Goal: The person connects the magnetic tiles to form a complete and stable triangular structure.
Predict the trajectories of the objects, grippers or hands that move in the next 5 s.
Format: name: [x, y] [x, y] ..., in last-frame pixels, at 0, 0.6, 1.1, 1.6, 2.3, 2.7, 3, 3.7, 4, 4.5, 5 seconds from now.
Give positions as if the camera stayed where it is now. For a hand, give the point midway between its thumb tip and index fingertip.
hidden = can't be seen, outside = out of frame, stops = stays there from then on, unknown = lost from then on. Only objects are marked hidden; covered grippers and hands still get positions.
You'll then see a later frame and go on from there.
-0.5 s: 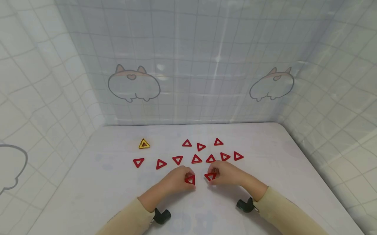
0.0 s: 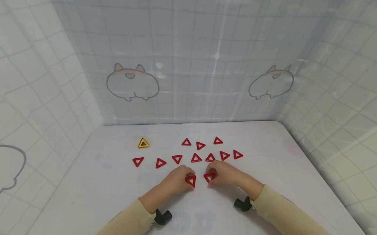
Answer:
red triangular magnetic tile: [138, 161] [138, 161] [138, 161] [138, 161] [138, 161] [138, 161] [137, 160] [138, 163] [142, 163] [159, 171] [176, 179]
left hand: [189, 184] [191, 187] [192, 187] [188, 183] [144, 165] [134, 163] [132, 163] [134, 165] [139, 165] [156, 173] [175, 183]

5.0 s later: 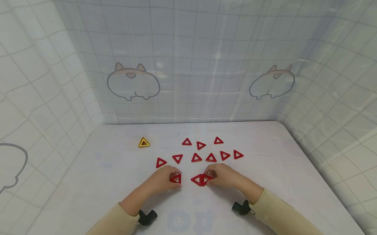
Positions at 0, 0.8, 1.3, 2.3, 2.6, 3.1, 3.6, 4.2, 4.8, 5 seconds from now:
red triangular magnetic tile: [177, 179] [181, 183] [188, 183] [192, 178] [193, 177] [195, 178] [195, 179] [194, 178] [196, 178] [198, 179]
left hand: [176, 183] [179, 187] [185, 187] [186, 182] [188, 179] [189, 178] [191, 179] [192, 180] stops
right hand: [201, 181] [200, 181] [199, 182] [198, 180] [197, 178] [194, 178] [194, 177] [202, 163] [212, 143] [214, 142]

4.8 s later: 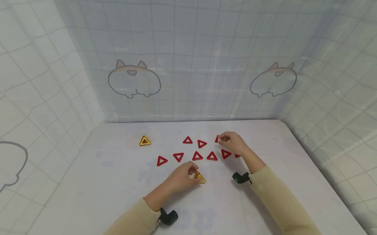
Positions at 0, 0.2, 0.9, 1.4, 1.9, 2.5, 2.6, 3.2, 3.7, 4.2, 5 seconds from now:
red triangular magnetic tile: [219, 139] [219, 139] [219, 138] [219, 139] [220, 141] [220, 153] [220, 154] [214, 170] [207, 175] [206, 175] [204, 175]
right hand: [213, 141] [215, 140] [214, 140] [214, 141] [215, 142] [213, 154] [213, 156] [207, 172] [200, 178] stops

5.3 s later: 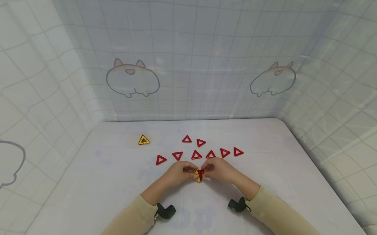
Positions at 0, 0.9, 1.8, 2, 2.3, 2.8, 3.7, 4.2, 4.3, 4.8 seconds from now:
red triangular magnetic tile: [199, 175] [198, 176] [198, 174] [196, 172] [191, 162] [181, 144] [173, 137] stops
left hand: [193, 175] [193, 175] [195, 173] [193, 170] [188, 160] [178, 142] [167, 133] [167, 132] [167, 131] [176, 133]
right hand: [197, 175] [195, 176] [219, 158] [225, 153] [230, 150] [231, 152] [230, 154] stops

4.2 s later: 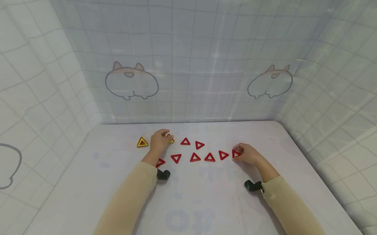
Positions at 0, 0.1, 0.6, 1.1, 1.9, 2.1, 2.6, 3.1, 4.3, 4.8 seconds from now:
red triangular magnetic tile: [236, 154] [236, 154] [236, 155] [237, 161] [228, 171] [224, 172] [216, 172] [211, 174] [204, 179] [203, 181]
red triangular magnetic tile: [186, 142] [186, 142] [186, 142] [186, 142] [187, 144] [187, 146] [186, 155] [188, 171] [191, 182] [191, 181]
left hand: [165, 134] [166, 133] [174, 135] [182, 141] [184, 145] [185, 148] [185, 157] [188, 175] [189, 186] [188, 186]
right hand: [229, 156] [229, 156] [229, 158] [231, 164] [221, 175] [217, 176] [208, 176] [202, 178] [195, 183] [195, 184]

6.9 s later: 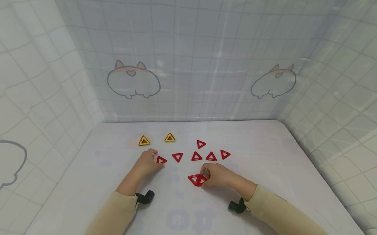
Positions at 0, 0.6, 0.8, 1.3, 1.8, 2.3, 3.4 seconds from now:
red triangular magnetic tile: [161, 160] [162, 161] [162, 163] [173, 173] [183, 179] [187, 180] [189, 177]
left hand: [154, 161] [154, 164] [156, 166] [167, 176] [177, 184] [181, 185] [183, 180]

